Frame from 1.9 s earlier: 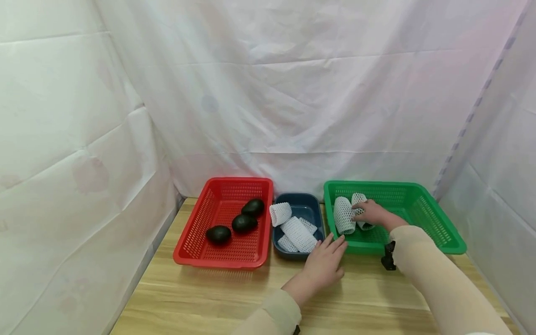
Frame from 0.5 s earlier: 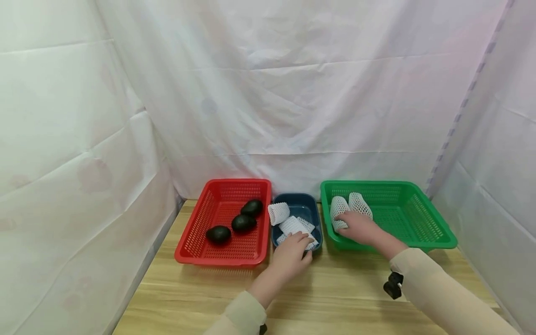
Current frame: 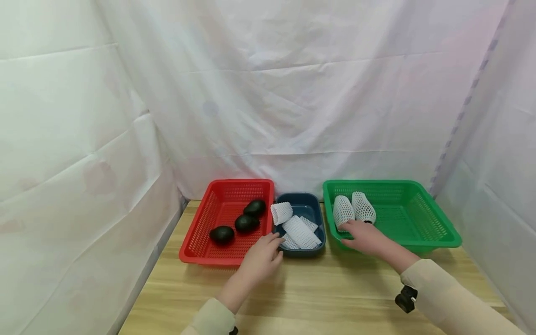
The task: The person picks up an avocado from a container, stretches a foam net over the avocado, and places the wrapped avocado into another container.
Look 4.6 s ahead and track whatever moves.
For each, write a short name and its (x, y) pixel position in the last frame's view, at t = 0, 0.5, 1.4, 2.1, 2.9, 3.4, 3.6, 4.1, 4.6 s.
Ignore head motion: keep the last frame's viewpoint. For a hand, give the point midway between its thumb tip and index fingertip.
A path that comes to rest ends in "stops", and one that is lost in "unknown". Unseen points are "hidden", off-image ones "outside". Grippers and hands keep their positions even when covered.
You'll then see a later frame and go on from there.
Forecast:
dark avocado: (222, 234) (222, 234) (223, 230) (222, 232) (258, 236) (289, 251) (295, 258) (301, 267) (298, 270)
left hand: (283, 249) (251, 240) (229, 244) (228, 240) (263, 232) (288, 240) (295, 253) (296, 264) (294, 270)
right hand: (340, 239) (346, 248) (348, 249) (342, 243) (320, 248) (310, 258) (308, 262) (311, 267) (312, 271)

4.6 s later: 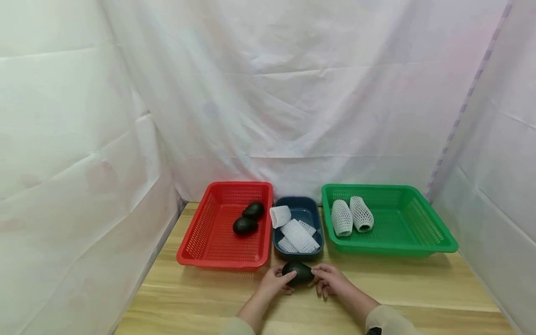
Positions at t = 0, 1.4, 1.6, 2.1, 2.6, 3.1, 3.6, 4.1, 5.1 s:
right hand: (311, 274) (312, 271) (312, 271) (312, 271) (312, 271) (312, 272) (312, 269) (305, 259) (271, 238)

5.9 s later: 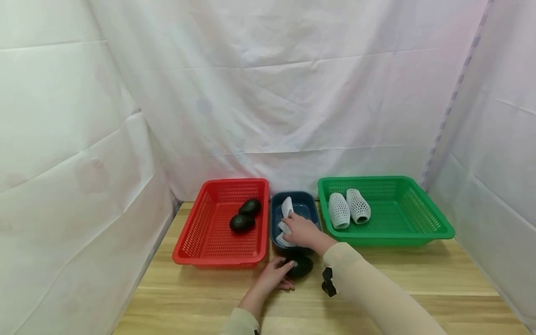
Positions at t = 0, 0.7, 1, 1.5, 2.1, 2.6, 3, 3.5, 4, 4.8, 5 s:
white foam net: (287, 208) (289, 211) (289, 216) (307, 233) (327, 257) (337, 264) (334, 263) (331, 264) (332, 265) (331, 261) (330, 259)
right hand: (282, 230) (295, 217) (306, 218) (327, 233) (350, 259) (355, 266) (340, 268) (334, 267) (339, 267) (337, 266) (334, 265)

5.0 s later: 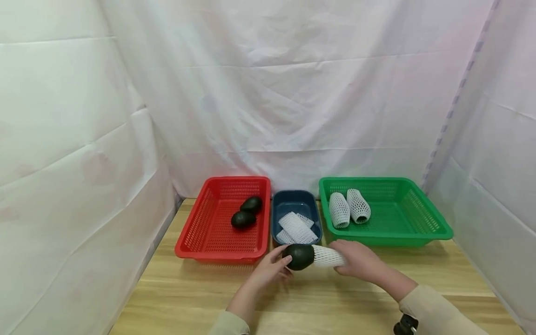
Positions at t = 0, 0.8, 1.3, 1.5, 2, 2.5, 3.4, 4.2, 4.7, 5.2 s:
dark avocado: (299, 257) (302, 253) (304, 252) (304, 252) (303, 256) (304, 254) (304, 255) (304, 255) (306, 252) (306, 247)
white foam net: (329, 257) (320, 251) (318, 251) (317, 252) (314, 255) (312, 255) (307, 257) (305, 257) (311, 255) (310, 251)
left hand: (291, 254) (296, 252) (294, 250) (294, 251) (295, 255) (297, 254) (298, 257) (298, 257) (296, 257) (302, 249)
right hand: (333, 263) (318, 256) (315, 256) (314, 256) (310, 257) (307, 254) (301, 257) (296, 260) (299, 255) (300, 247)

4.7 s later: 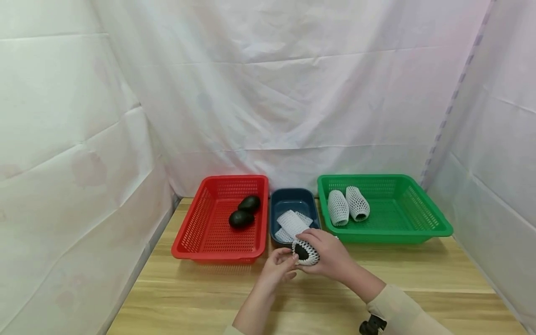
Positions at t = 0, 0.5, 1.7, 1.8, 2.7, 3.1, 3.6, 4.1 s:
dark avocado: (306, 251) (305, 246) (304, 244) (303, 246) (302, 241) (326, 228) (365, 208) (372, 198)
white foam net: (310, 254) (309, 251) (296, 238) (296, 240) (300, 234) (322, 220) (360, 201) (366, 193)
left hand: (295, 256) (301, 248) (295, 245) (294, 244) (298, 238) (313, 230) (348, 228) (359, 234)
right hand: (298, 255) (299, 247) (308, 246) (306, 247) (315, 242) (336, 226) (368, 202) (376, 190)

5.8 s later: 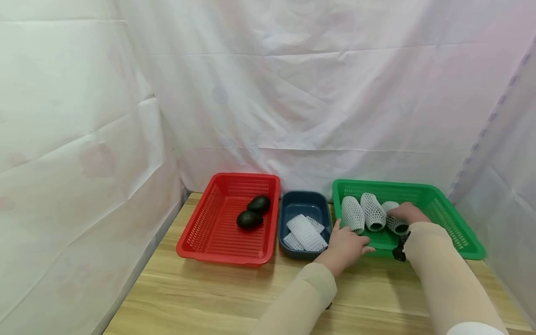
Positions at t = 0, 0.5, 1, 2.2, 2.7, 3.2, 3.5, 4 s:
left hand: (375, 249) (375, 250) (375, 250) (371, 245) (345, 236) (289, 232) (265, 227) (249, 226)

